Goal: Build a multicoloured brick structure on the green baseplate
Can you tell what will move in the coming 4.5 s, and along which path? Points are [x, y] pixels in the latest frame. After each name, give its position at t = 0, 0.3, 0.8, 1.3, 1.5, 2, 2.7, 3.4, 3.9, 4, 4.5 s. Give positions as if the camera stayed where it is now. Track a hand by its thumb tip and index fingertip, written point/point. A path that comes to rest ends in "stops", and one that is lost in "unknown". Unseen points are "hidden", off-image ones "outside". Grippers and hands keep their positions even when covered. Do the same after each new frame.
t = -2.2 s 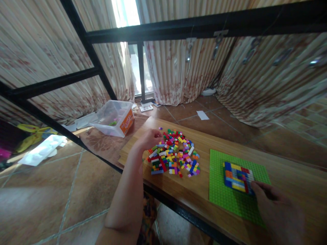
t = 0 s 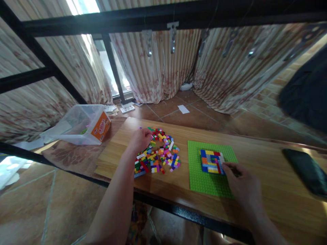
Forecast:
yellow, blue and pink brick cluster: hidden hidden hidden hidden hidden hidden hidden [154, 142] [154, 132] [155, 130] [147, 128]
left hand: [150, 136]/[153, 138] [149, 138]/[152, 139] [141, 144]/[143, 144] [134, 155]/[140, 151] [136, 155]/[141, 150] [134, 145]/[137, 145] [151, 146]/[158, 142] [151, 146]/[157, 142] [154, 139]/[157, 129] [154, 137]/[157, 128] [150, 131]/[152, 127]

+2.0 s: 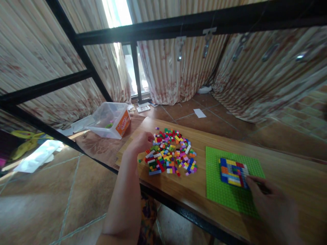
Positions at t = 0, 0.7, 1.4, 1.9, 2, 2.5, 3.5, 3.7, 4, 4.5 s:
yellow, blue and pink brick cluster: hidden hidden [172, 142] [174, 133] [175, 131] [167, 129] hidden hidden hidden hidden
left hand: [151, 143]/[154, 143] [168, 146]/[174, 143] [169, 146]/[175, 143] [174, 140]/[178, 130] [173, 138]/[177, 129] [169, 131]/[171, 127] [180, 145]/[175, 145] [176, 142]/[174, 142] [177, 142]/[176, 140] [182, 145]/[181, 145]

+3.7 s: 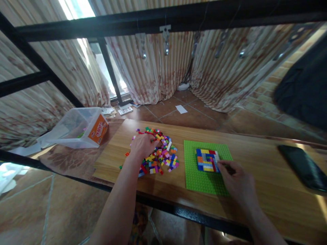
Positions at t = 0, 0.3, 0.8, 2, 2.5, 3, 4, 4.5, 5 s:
orange brick: hidden hidden [158, 139] [196, 166] [197, 166] [199, 166] stops
left hand: [157, 142]/[155, 142] [158, 141]/[157, 140] [162, 144]/[162, 144] [195, 170]/[198, 169] [197, 170]/[198, 168] [200, 171]/[198, 169] [200, 169]/[196, 170] [198, 167]/[196, 170] [197, 168]/[196, 170]
right hand: [219, 163]/[218, 164] [219, 163]/[218, 164] [219, 163]/[217, 164] [219, 164]/[217, 164] [218, 163]/[217, 165] [219, 163]/[217, 164] [213, 164]/[217, 160] [206, 165]/[216, 155] [205, 164]/[216, 155]

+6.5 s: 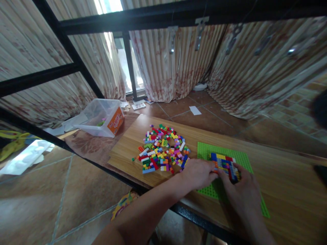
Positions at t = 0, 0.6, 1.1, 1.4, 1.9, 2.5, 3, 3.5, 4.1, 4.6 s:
blue and lime brick cluster: [165, 143] [165, 143] [165, 143] [163, 141] [187, 143] [216, 171] [214, 173] [213, 171] [208, 171] [200, 163]
left hand: [219, 175]/[212, 175] [218, 176]/[212, 175] [166, 142]/[170, 137] [164, 146]/[167, 141] [188, 145]/[188, 143] [223, 170]/[216, 176] [223, 168]/[215, 175] [220, 164]/[216, 171] [216, 162]/[218, 170] [209, 156]/[210, 160]
right hand: [219, 169]/[234, 164] [218, 168]/[233, 164] [222, 170]/[232, 163] [223, 169]/[232, 164] [232, 169]/[234, 163] [222, 169]/[217, 167] [220, 170]/[213, 168] [221, 170]/[215, 166] [217, 175]/[215, 167] [220, 174]/[216, 168]

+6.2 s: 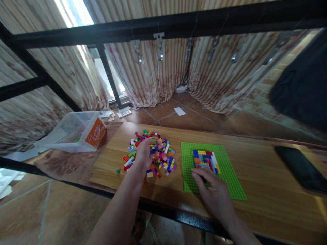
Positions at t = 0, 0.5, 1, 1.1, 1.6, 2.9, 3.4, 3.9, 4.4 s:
lime green brick: hidden hidden hidden [156, 139] [190, 153] [205, 154] [206, 154] [205, 155] hidden
left hand: [155, 143]/[157, 138] [153, 143]/[155, 139] [156, 142]/[158, 139] [158, 142]/[159, 140] [194, 154]/[192, 151] [202, 155]/[203, 150] [203, 157]/[204, 150] [203, 157]/[203, 150] [204, 159]/[205, 151]
right hand: [195, 175]/[191, 174] [194, 176]/[190, 175] [193, 176]/[189, 175] [193, 175]/[189, 175] [202, 166]/[202, 158] [211, 156]/[204, 153] [214, 157]/[204, 153] [214, 158]/[203, 154] [216, 166]/[204, 154]

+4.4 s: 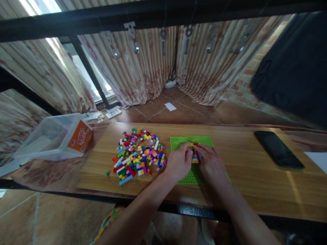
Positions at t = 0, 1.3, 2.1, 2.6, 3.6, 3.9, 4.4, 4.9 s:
small white brick: hidden hidden hidden hidden hidden [157, 137] [185, 147] [187, 148]
left hand: [191, 151]/[192, 144] [192, 156]/[191, 143] [189, 161]/[197, 152] [192, 162]/[197, 152] [155, 145]/[155, 145] [155, 140]/[156, 141] [182, 147]/[184, 151] [183, 147]/[186, 153]
right hand: [203, 156]/[192, 147] [204, 157]/[197, 145] [204, 158]/[196, 148] [204, 159]/[196, 149] [201, 154]/[198, 151] [207, 151]/[204, 148] stops

